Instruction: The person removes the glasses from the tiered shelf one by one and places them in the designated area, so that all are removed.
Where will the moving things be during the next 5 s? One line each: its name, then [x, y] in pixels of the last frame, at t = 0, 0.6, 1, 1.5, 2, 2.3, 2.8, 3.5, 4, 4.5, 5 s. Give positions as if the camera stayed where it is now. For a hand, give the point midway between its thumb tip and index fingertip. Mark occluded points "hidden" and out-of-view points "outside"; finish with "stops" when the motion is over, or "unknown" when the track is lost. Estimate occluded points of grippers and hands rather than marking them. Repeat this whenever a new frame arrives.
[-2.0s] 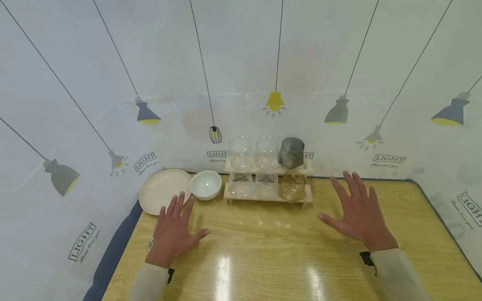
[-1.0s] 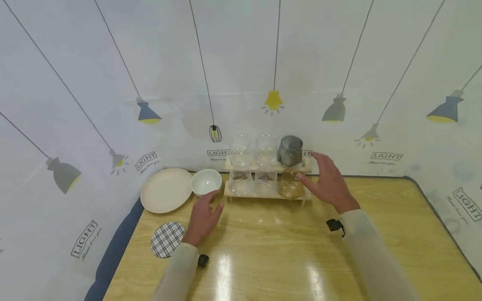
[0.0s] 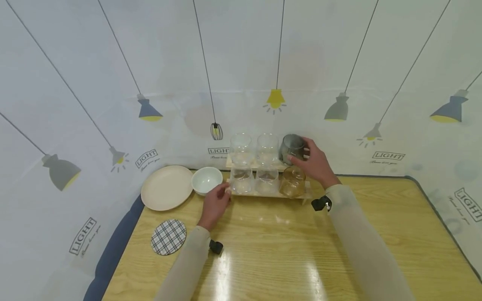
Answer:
smoky grey glass: [292, 150] [296, 145] [288, 155] [268, 184] [251, 207] [244, 213] [241, 221] stops
right hand: [293, 147] [297, 144] [290, 154] [269, 183] [251, 203] [244, 210] [241, 219] [241, 219] [249, 205] [264, 172] [271, 147]

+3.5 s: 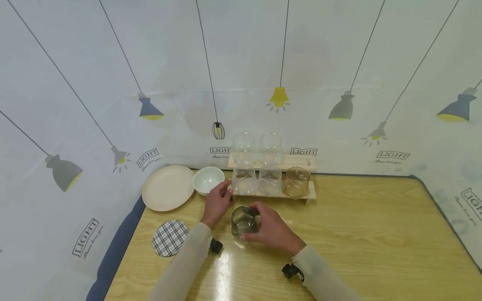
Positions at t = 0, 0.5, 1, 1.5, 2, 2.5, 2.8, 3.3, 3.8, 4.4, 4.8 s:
clear glass: [270, 148] [270, 148] [270, 148] [270, 148] [271, 149] [277, 146] [278, 151] [277, 182] [277, 210] [275, 222] [274, 224]
right hand: [244, 220] [252, 206] [267, 172] [275, 146] [272, 146] [276, 145] [278, 150] [279, 181] [277, 207] [273, 216] [273, 217]

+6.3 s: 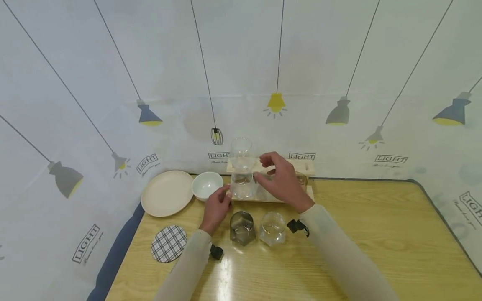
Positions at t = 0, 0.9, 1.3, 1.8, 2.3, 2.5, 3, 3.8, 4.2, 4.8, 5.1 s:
clear glass: [242, 153] [241, 152] [244, 149] [254, 150] [275, 172] [286, 179] [302, 210] [304, 228] stops
right hand: [256, 166] [241, 147] [241, 145] [253, 147] [272, 166] [281, 174] [298, 203] [299, 221] [298, 222] [303, 206] [304, 193]

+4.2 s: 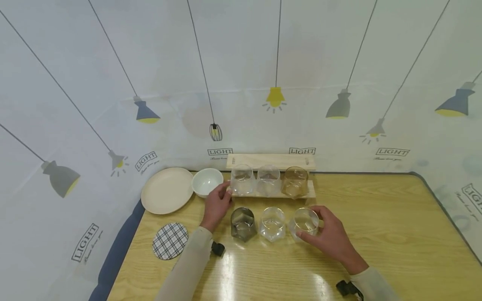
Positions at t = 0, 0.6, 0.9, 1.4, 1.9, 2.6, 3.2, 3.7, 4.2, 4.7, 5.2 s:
amber glass: [294, 181] [294, 181] [294, 181] [295, 183] [295, 183] [294, 186] [269, 211] [251, 236] [244, 255] [240, 260] [240, 260]
right hand: [300, 217] [304, 201] [305, 189] [296, 179] [294, 179] [293, 183] [271, 206] [250, 229] [241, 251] [239, 256] [239, 256]

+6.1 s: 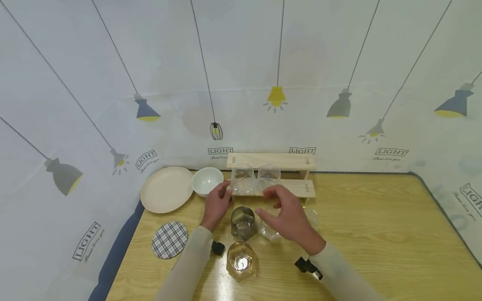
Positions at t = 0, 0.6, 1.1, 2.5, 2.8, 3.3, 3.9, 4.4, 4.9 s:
clear iridescent glass: [269, 178] [269, 179] [269, 179] [276, 203] [283, 220] [281, 252] [275, 260] stops
right hand: [259, 200] [269, 172] [268, 172] [276, 197] [281, 214] [279, 246] [273, 254] [273, 250] [272, 226]

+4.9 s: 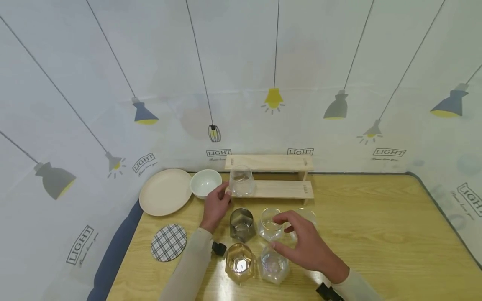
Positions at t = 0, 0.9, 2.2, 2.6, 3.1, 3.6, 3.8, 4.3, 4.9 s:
clear glass: [242, 181] [242, 181] [241, 181] [242, 182] [255, 188] [279, 201] [287, 211] [306, 246] [312, 263]
right hand: [270, 227] [253, 180] [241, 174] [241, 176] [252, 180] [276, 194] [285, 204] [302, 238] [308, 251]

